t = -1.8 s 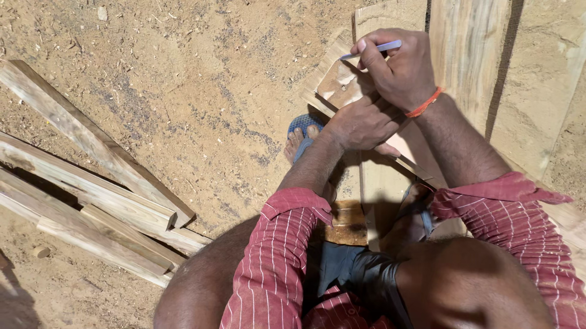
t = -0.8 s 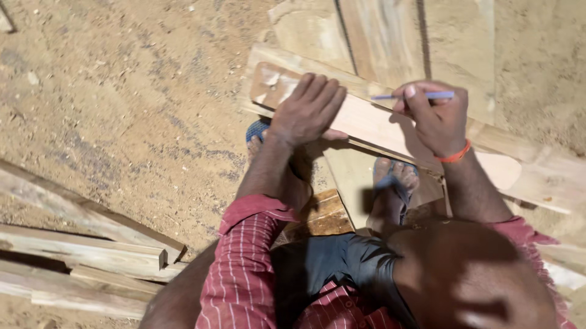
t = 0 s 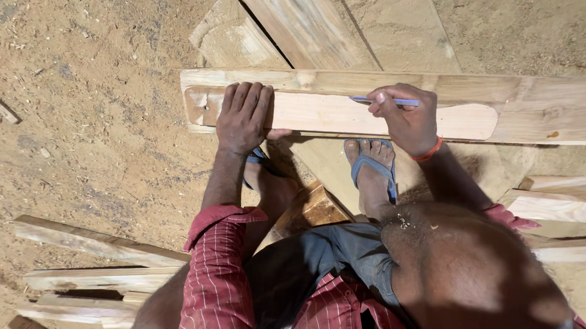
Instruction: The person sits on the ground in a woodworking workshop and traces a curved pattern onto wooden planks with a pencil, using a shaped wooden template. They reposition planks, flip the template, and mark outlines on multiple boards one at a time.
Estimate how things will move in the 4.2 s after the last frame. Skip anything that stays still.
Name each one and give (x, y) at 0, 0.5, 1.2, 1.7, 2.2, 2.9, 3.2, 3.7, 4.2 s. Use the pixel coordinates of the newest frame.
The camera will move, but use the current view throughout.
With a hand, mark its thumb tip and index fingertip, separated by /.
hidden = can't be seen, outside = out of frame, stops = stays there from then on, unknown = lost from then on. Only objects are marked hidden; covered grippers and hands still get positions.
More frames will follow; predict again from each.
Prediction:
blue pencil: (385, 101) (400, 103) (423, 110) (389, 104) (440, 118) (507, 111) (504, 120) (512, 149) (455, 196)
curved wooden template: (339, 113) (342, 114) (342, 116) (344, 116) (337, 123) stops
left hand: (294, 130)/(265, 86) (294, 131)/(264, 87) (294, 132)/(263, 89) (292, 132)/(263, 90) (287, 136)/(257, 93) (281, 136)/(252, 95) (280, 139)/(251, 97) (280, 141)/(252, 97) (273, 140)/(247, 97)
right hand: (380, 91)/(372, 96) (394, 95)/(386, 101) (418, 100)/(406, 107) (381, 96)/(373, 98) (429, 113)/(424, 117) (504, 102)/(488, 111) (502, 115)/(486, 119) (516, 143)/(498, 144) (455, 195)/(445, 191)

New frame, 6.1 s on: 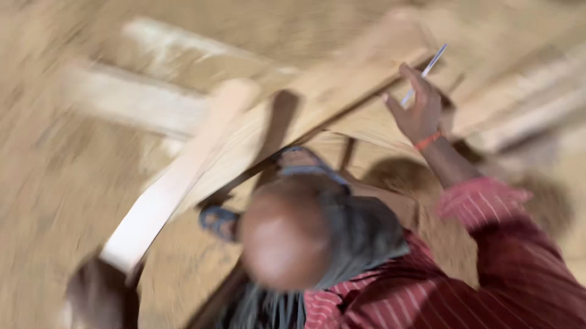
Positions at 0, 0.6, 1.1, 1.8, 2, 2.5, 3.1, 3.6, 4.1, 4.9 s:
blue pencil: (424, 75) (237, 73) (257, 56) (255, 69) (255, 72) (260, 71) (255, 74) (288, 81) (329, 96) (343, 129)
curved wooden template: (160, 199) (175, 100) (210, 68) (194, 82) (187, 87) (192, 84) (194, 92) (221, 86) (268, 74) (281, 134)
brown-grained wooden plank: outside outside outside outside outside outside (195, 323) outside outside (199, 173)
left hand: (145, 256)/(102, 246) (35, 252)/(5, 261) (221, 304)/outside (231, 279)/(232, 299) (214, 271)/(220, 301) (218, 283)/(222, 275) (222, 287)/(237, 289) outside outside (226, 151)/(230, 152)
right hand: (389, 102)/(404, 76) (249, 107)/(247, 96) (266, 90)/(267, 80) (258, 100)/(258, 90) (260, 104)/(259, 94) (268, 100)/(261, 89) (268, 105)/(260, 94) (285, 117)/(277, 98) (309, 127)/(316, 102) (324, 159)/(322, 139)

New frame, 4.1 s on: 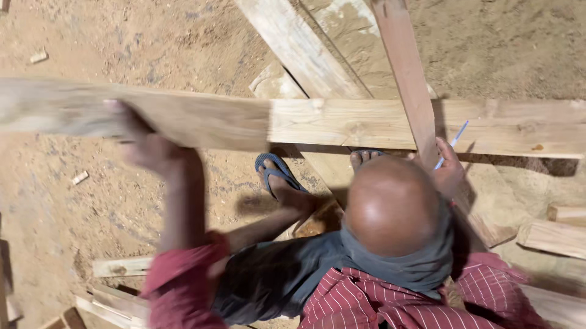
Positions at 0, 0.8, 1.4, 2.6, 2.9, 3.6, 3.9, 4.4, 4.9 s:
blue pencil: (451, 145) (447, 181) (401, 100) (443, 92) (474, 96) hidden hidden hidden (434, 86)
curved wooden template: (412, 91) (389, 148) (407, 175) (369, 125) (328, 91) hidden hidden hidden (378, 105)
brown-grained wooden plank: (110, 111) (303, 133) (365, 126) hidden (311, 124) (354, 111) (350, 109) (336, 110) (315, 114)
left hand: (122, 115)/(122, 98) (327, 128)/(327, 131) (322, 102)/(322, 107) unknown
right hand: (412, 158)/(435, 142) (409, 194)/(420, 177) (341, 180)/(376, 131) (374, 161)/(399, 117) (390, 168)/(416, 123) (390, 208)/(369, 188) (391, 228)/(371, 206) (423, 225)/(403, 196) (411, 135)/(415, 99)

